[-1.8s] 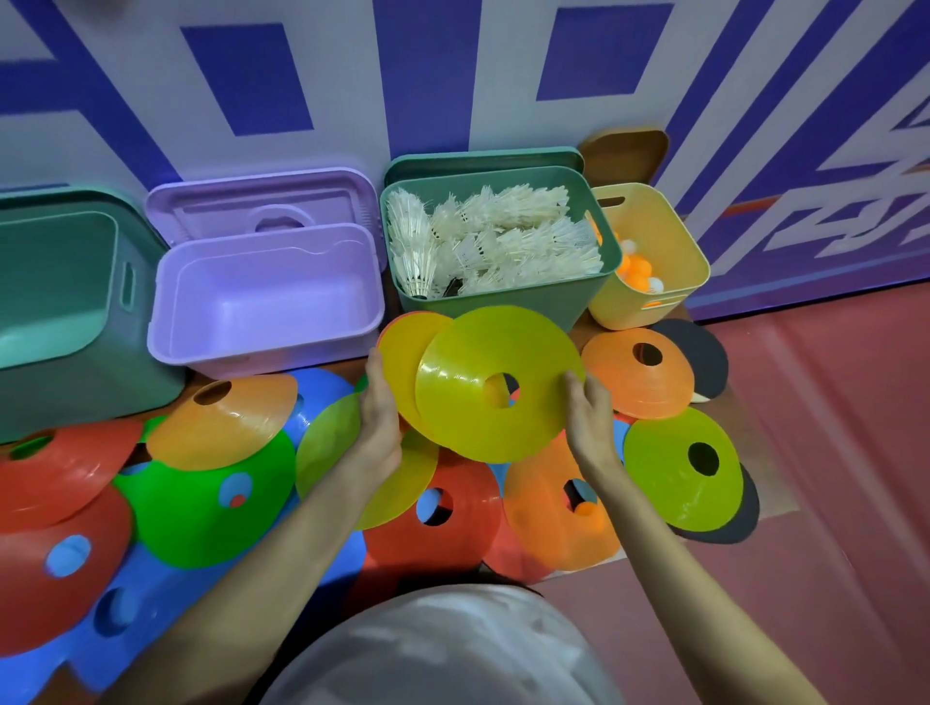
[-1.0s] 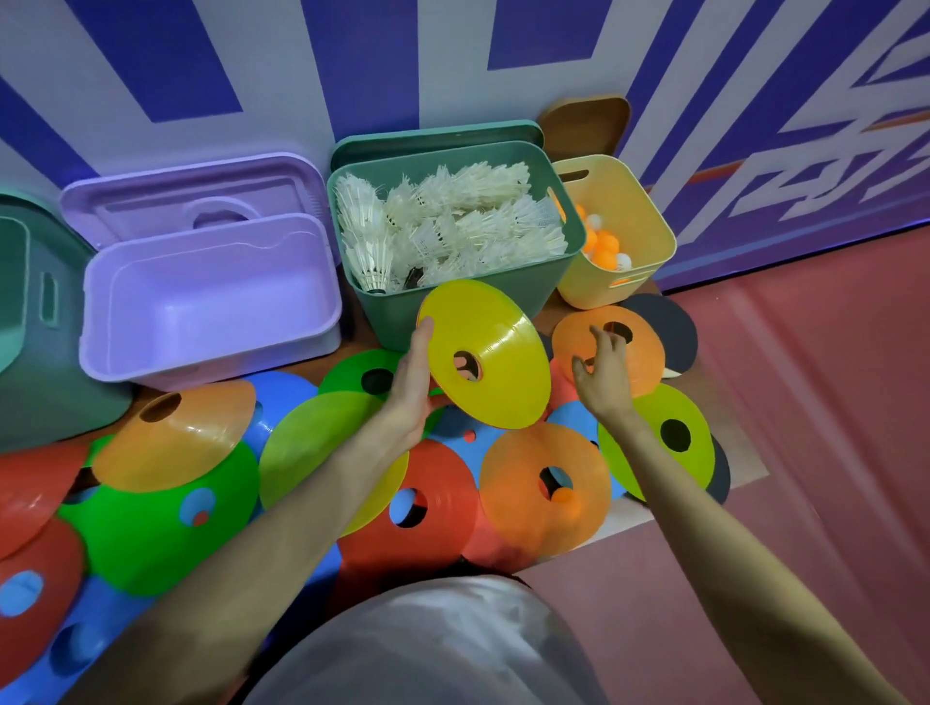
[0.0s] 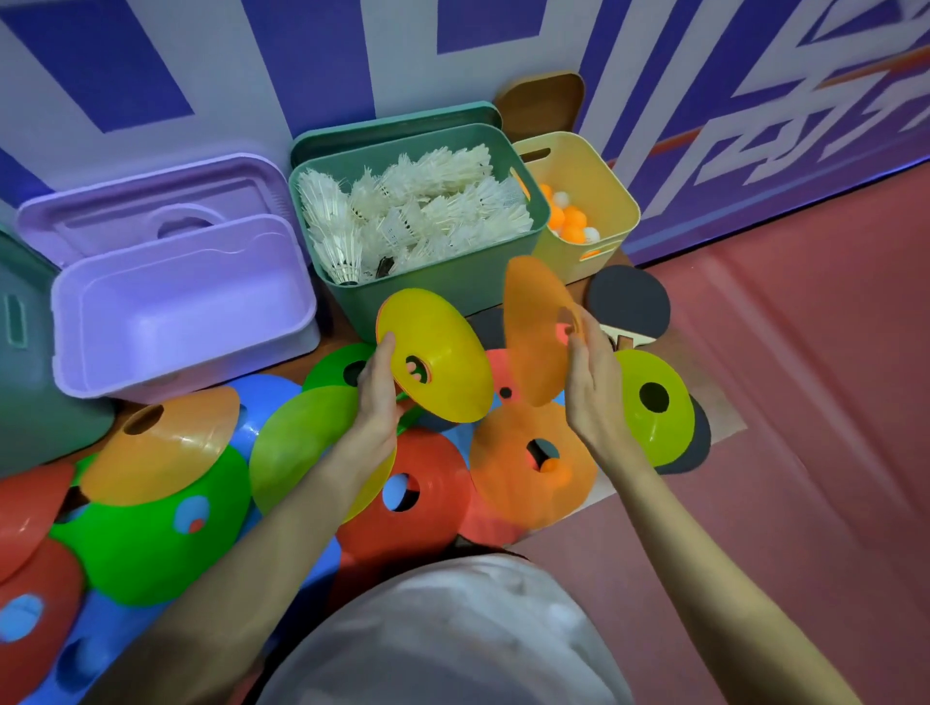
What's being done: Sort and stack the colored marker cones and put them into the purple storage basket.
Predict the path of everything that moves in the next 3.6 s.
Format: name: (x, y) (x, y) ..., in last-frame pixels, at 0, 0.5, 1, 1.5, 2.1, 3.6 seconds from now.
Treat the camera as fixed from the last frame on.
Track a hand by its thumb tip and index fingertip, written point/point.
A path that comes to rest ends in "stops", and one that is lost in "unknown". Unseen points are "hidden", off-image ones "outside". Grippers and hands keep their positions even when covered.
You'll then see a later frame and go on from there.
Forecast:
stack of yellow and orange cones: (427, 360) (496, 395) (513, 408) (477, 393) (368, 388) (168, 309)
orange marker cone: (541, 330) (499, 387) (518, 405) (482, 390) (311, 383) hidden
yellow marker cone: (650, 406) (650, 406) (640, 406) (639, 382) (408, 361) (183, 310)
left hand: (394, 334)/(404, 339) (428, 354)/(458, 360) (454, 357)/(481, 364) (422, 350)/(451, 355) (297, 364)/(337, 358) (126, 350)/(133, 346)
right hand: (572, 332)/(555, 322) (556, 398)/(559, 414) (605, 435)/(648, 396) (563, 414)/(640, 367) (471, 352)/(454, 355) (262, 304)/(267, 291)

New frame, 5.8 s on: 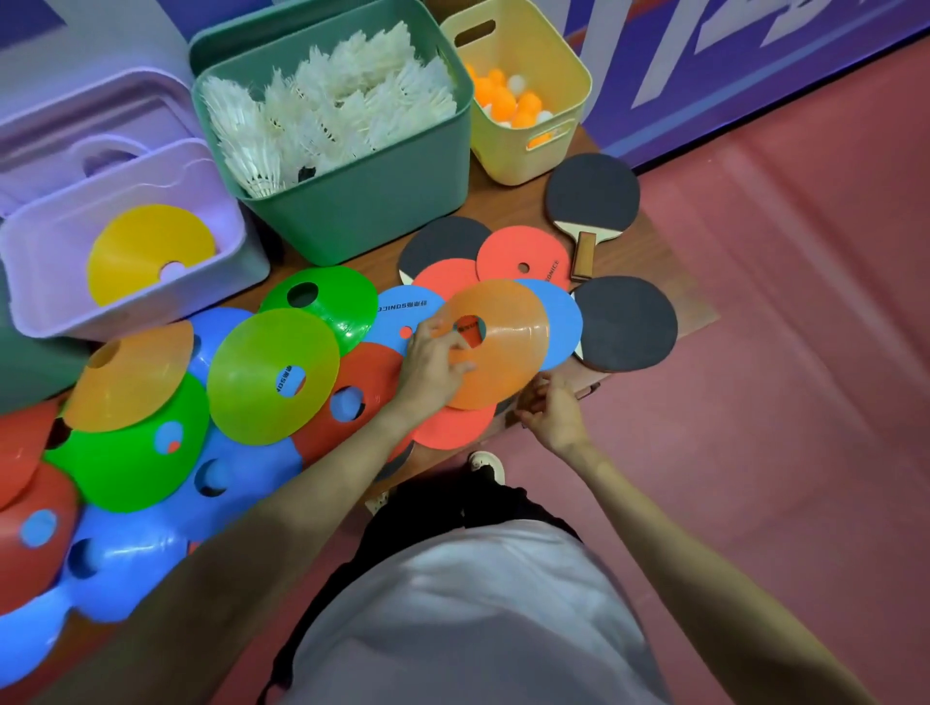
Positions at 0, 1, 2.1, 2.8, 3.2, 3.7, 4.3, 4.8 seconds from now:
orange marker cone: (488, 342) (421, 276) (407, 229) (254, 337) (158, 398) (111, 420) hidden hidden
orange ping-pong ball: hidden (537, 317) (518, 114) hidden hidden hidden hidden hidden
yellow marker cone: (273, 375) (273, 375) (273, 375) (273, 375) (273, 375) (293, 306) (194, 401) (181, 399)
left hand: (467, 364)/(462, 350) (412, 254)/(432, 278) (357, 225)/(393, 241) (187, 357)/(209, 338) (83, 429)/(122, 407) (45, 447)/(69, 426) (102, 429)/(141, 407) (92, 438)/(128, 418)
right hand: (522, 419)/(533, 390) (523, 327)/(540, 307) (510, 130)/(521, 113) (387, 383)/(374, 371) (321, 372)/(340, 347) (369, 327)/(373, 315) (268, 390)/(277, 380) (329, 447)/(326, 395)

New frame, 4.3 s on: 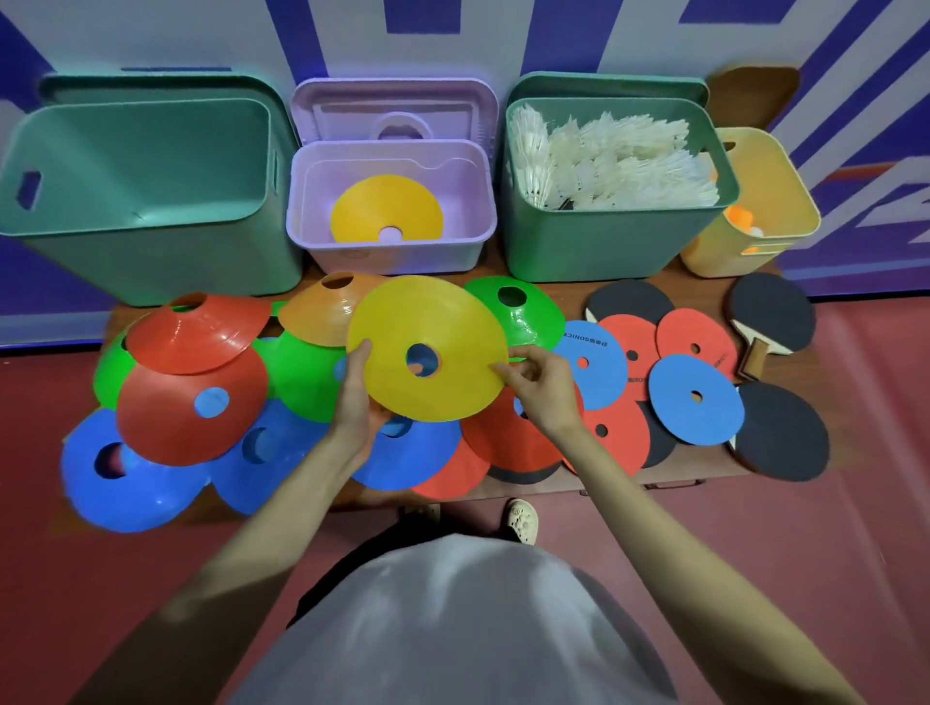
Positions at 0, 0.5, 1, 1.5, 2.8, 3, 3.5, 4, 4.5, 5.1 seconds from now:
yellow marker cone: (427, 349) (405, 342) (410, 330) (379, 385) hidden hidden hidden hidden hidden hidden
red marker cone: (511, 424) (521, 411) (516, 310) (440, 333) (380, 321) (365, 323) (296, 369) hidden hidden hidden
green marker cone: (516, 313) (516, 313) (516, 313) (516, 313) (422, 279) (224, 206) (226, 324) (240, 335) (131, 359) outside
left hand: (373, 341)/(399, 336) (356, 345)/(372, 340) (364, 326)/(383, 324) (355, 320)/(395, 313) (302, 284)/(338, 289) (292, 291)/(330, 294) (268, 328)/(317, 323) (256, 334)/(311, 321) (108, 395)/(153, 360) outside
right hand: (499, 364)/(504, 359) (501, 435)/(507, 389) (526, 310)/(546, 285) (496, 344)/(519, 322) (467, 333)/(521, 293) (477, 294)/(476, 258) (429, 338)/(444, 316) (397, 349)/(414, 306) (370, 354)/(371, 326) (215, 388)/(171, 311)

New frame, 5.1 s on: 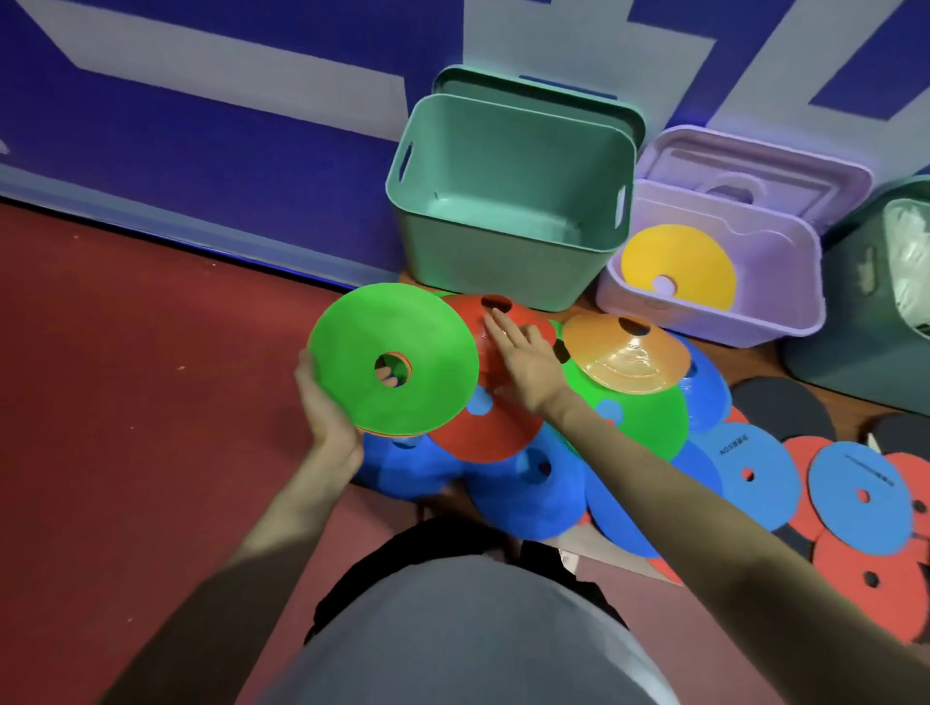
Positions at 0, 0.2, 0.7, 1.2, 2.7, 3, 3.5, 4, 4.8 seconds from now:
green marker cone: (392, 359) (388, 355) (400, 355) (413, 350) hidden hidden hidden hidden hidden
red marker cone: (497, 331) (498, 329) (525, 325) (508, 370) (457, 369) (458, 353) (447, 349) hidden hidden
blue marker cone: (526, 483) (526, 483) (526, 483) (526, 483) (523, 475) (558, 483) (562, 356) (475, 389) (415, 367)
red marker cone: (487, 414) (487, 414) (487, 414) (487, 414) (487, 414) (487, 414) (487, 414) (493, 408) (504, 399)
left hand: (324, 353)/(366, 346) (314, 347)/(346, 341) (327, 339)/(360, 333) (400, 330)/(435, 335) (413, 344)/(433, 346) (417, 329)/(433, 331) (432, 328)/(456, 331) (415, 345)/(449, 349) (353, 332)/(380, 328)
right hand: (497, 394)/(491, 312) (503, 377)/(481, 310) (518, 382)/(551, 319) (578, 370)/(555, 371) (486, 496)/(546, 461) (509, 456)/(588, 453) (638, 389)/(624, 423) (530, 402)/(549, 400) (509, 424)/(526, 426)

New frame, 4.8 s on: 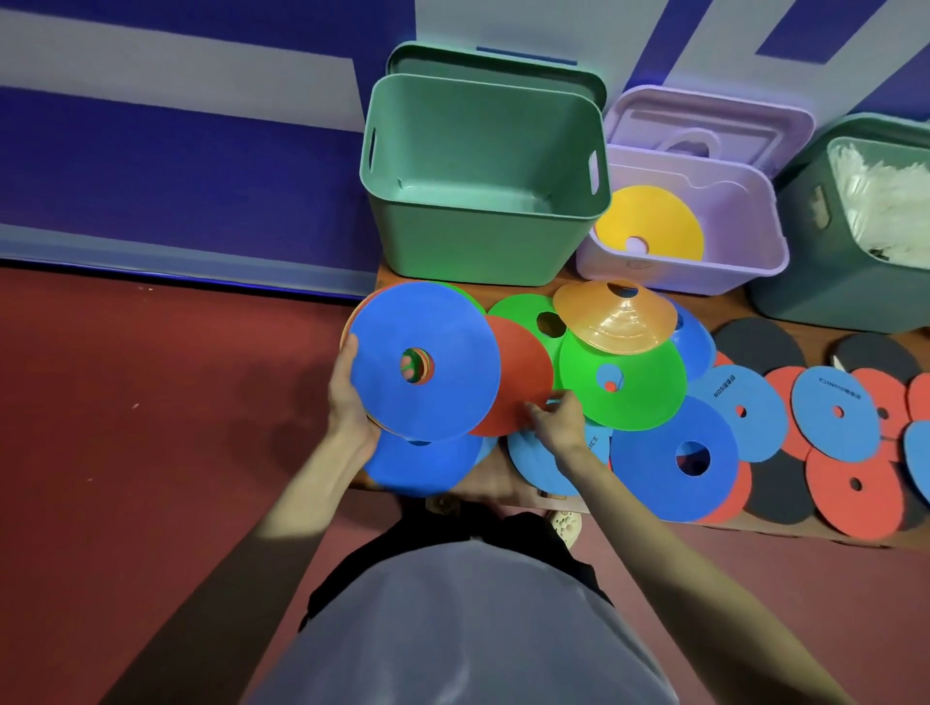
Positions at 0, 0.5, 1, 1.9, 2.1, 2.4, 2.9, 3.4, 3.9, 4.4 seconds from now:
blue marker cone: (423, 360) (470, 341) (578, 289) hidden hidden hidden hidden hidden hidden hidden
red marker cone: (514, 378) (620, 336) (633, 314) (688, 201) (660, 216) (658, 222) stops
orange marker cone: (615, 314) (615, 314) (615, 314) (615, 314) (615, 314) (615, 314) (620, 310) (624, 317) (600, 298) (541, 327)
green marker cone: (620, 381) (620, 381) (620, 381) (620, 381) (620, 381) (620, 381) (620, 381) (620, 381) (639, 368) (647, 344)
left hand: (359, 334)/(385, 326) (417, 315)/(444, 313) (560, 266)/(594, 270) (653, 198)/(648, 199) (629, 210)/(614, 205) (625, 216)/(608, 215) (658, 331)/(648, 282) (633, 362)/(647, 296) (627, 348)/(598, 280) (531, 306)/(555, 311)
right hand: (523, 402)/(539, 401) (684, 383)/(667, 384) (687, 331)/(710, 300) (730, 210)/(742, 191) (711, 229)/(712, 209) (715, 232)/(717, 209) (725, 318)/(718, 299) (693, 406)/(703, 380) (698, 391)/(694, 376) (719, 403)/(712, 380)

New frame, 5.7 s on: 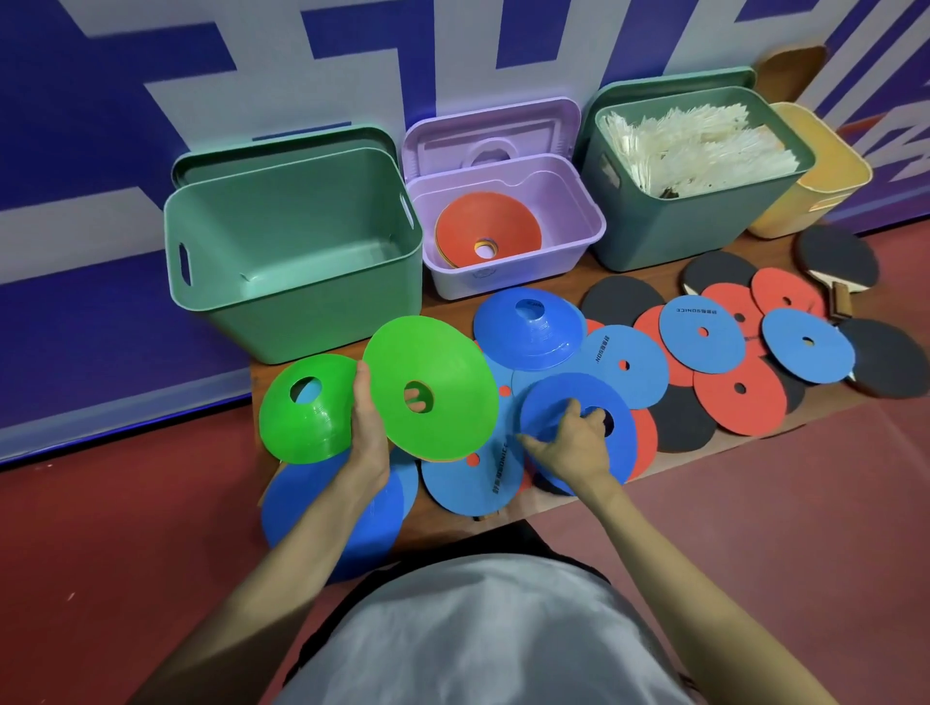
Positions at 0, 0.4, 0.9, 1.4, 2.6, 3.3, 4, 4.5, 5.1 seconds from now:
green marker cone: (430, 388) (404, 396) (334, 431) hidden hidden hidden hidden hidden hidden
blue marker cone: (577, 432) (482, 349) (416, 409) (321, 461) (234, 498) (180, 485) hidden hidden hidden
green marker cone: (311, 407) (311, 407) (311, 407) (311, 407) (283, 406) (276, 475) (200, 554) (228, 515) (289, 468)
blue marker cone: (331, 512) (331, 512) (331, 512) (331, 512) (331, 512) (331, 512) (337, 508) (324, 406) (367, 430)
left hand: (366, 362)/(402, 361) (349, 368)/(384, 370) (316, 405)/(357, 395) (225, 480)/(260, 456) (131, 531)/(168, 503) (177, 512)/(229, 475) (101, 637)/(141, 583) (139, 581)/(178, 533) (269, 460)/(299, 439)
right hand: (516, 437)/(564, 416) (519, 363)/(499, 333) (465, 407)/(474, 369) (366, 429)/(373, 395) (278, 421)/(273, 377) (305, 464)/(316, 415) (356, 545)/(323, 517) (309, 487)/(343, 393) (414, 411)/(413, 411)

